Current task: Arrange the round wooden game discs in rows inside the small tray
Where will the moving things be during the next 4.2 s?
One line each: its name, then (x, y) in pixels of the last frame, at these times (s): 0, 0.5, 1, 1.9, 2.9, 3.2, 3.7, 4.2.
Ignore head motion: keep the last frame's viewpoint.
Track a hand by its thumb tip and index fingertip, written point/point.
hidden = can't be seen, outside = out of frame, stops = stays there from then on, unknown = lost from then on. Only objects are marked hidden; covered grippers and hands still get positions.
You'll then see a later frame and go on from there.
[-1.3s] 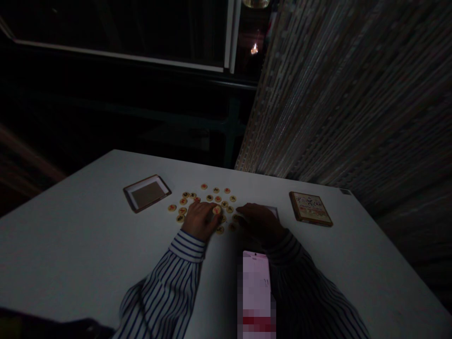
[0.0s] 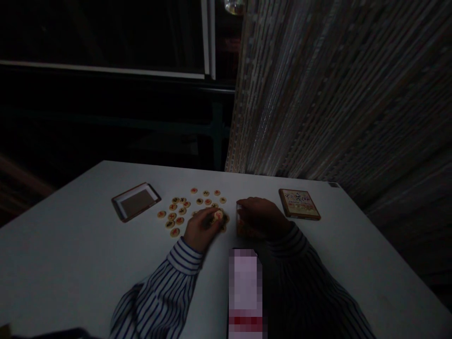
round wooden game disc with red character: (218, 216) (236, 203) (247, 199) stops
left hand: (221, 219)/(219, 210) (239, 207)/(238, 199) (249, 203)/(249, 196) (246, 198)/(246, 199) (246, 198)/(246, 196) stops
right hand: (240, 211)/(237, 205) (250, 204)/(246, 198) (253, 199)/(251, 200) (251, 200)/(246, 200) stops

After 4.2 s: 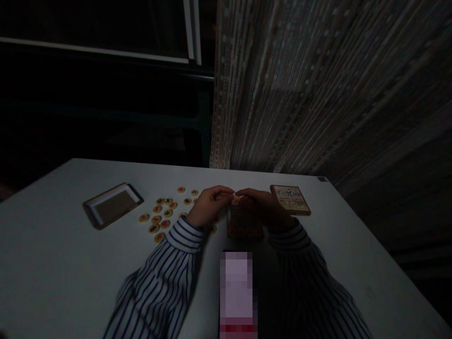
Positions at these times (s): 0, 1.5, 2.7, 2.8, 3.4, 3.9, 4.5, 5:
round wooden game disc with red character: (237, 200) (236, 198) (235, 198) (235, 198) (236, 203) (240, 209) hidden hidden
left hand: (236, 196)/(235, 194) (234, 196)/(235, 196) (235, 197)/(235, 196) (235, 198)/(235, 196) (234, 201)/(234, 198) (228, 204)/(232, 205) (226, 209)/(232, 205) (225, 212)/(233, 206)
right hand: (240, 201)/(235, 197) (241, 200)/(237, 196) (236, 205)/(235, 198) (236, 204)/(234, 198) (237, 206)/(235, 203) (241, 209)/(241, 209) (244, 217)/(244, 214) (242, 221)/(243, 220)

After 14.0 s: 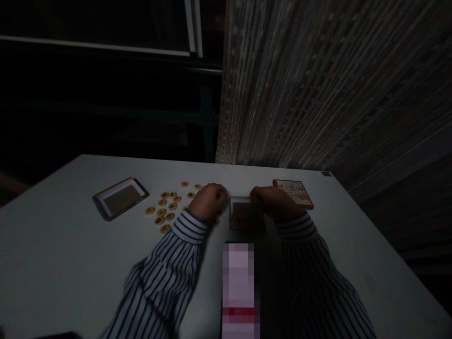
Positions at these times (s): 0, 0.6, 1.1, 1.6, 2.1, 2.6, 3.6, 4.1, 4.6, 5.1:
left hand: (225, 193)/(227, 194) (225, 191)/(226, 193) (227, 205)/(228, 206) (215, 210)/(218, 211) (196, 213)/(199, 212) (164, 212)/(168, 211) (141, 211)/(143, 207) (149, 214)/(151, 205) (148, 212)/(150, 205) (147, 209)/(143, 199)
right hand: (253, 196)/(253, 197) (255, 196)/(252, 195) (256, 195)/(253, 195) (250, 198)/(248, 198) (239, 200)/(235, 197) (226, 194)/(223, 188) (186, 202)/(188, 204) (170, 209)/(172, 209) (166, 215)/(167, 211) (172, 213)/(169, 207)

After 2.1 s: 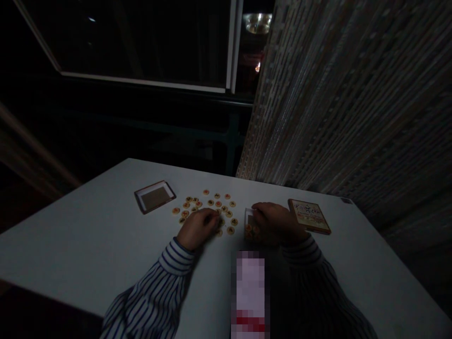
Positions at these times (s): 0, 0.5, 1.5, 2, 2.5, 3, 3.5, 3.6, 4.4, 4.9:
round wooden game disc with red character: (176, 211) (176, 211) (176, 211) (175, 211) (175, 211) (175, 206) (176, 204) (178, 205) (198, 194) (217, 187)
left hand: (218, 218)/(219, 218) (192, 212)/(194, 212) (171, 209)/(172, 207) (175, 213)/(177, 206) (175, 212)/(177, 206) (176, 208)/(174, 199) (178, 207)/(174, 199) (179, 208)/(176, 200) (199, 198)/(197, 188) (218, 192)/(216, 182)
right hand: (257, 212)/(253, 209) (246, 205)/(243, 199) (210, 207)/(210, 209) (195, 212)/(195, 212) (191, 216)/(191, 213) (196, 215)/(193, 210) (201, 211)/(200, 205) (204, 209)/(202, 203) (223, 204)/(219, 197) (238, 201)/(234, 195)

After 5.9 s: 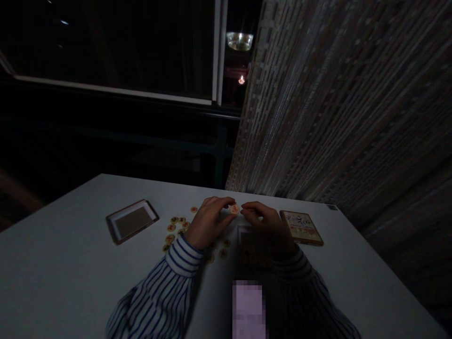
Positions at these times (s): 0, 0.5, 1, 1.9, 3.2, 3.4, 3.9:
round wooden game disc with red character: (234, 209) (241, 214) (243, 216) (246, 219) (249, 225) (249, 225) (255, 226)
left hand: (234, 215)/(235, 202) (241, 219)/(242, 207) (246, 219)/(244, 213) (244, 216)/(246, 217) (247, 221)/(249, 223) (248, 222)/(249, 224) (244, 223)/(245, 220)
right hand: (244, 212)/(241, 208) (246, 214)/(244, 212) (248, 217)/(246, 214) (251, 220)/(246, 218) (251, 231)/(248, 224) (251, 232)/(248, 224) (257, 229)/(254, 224)

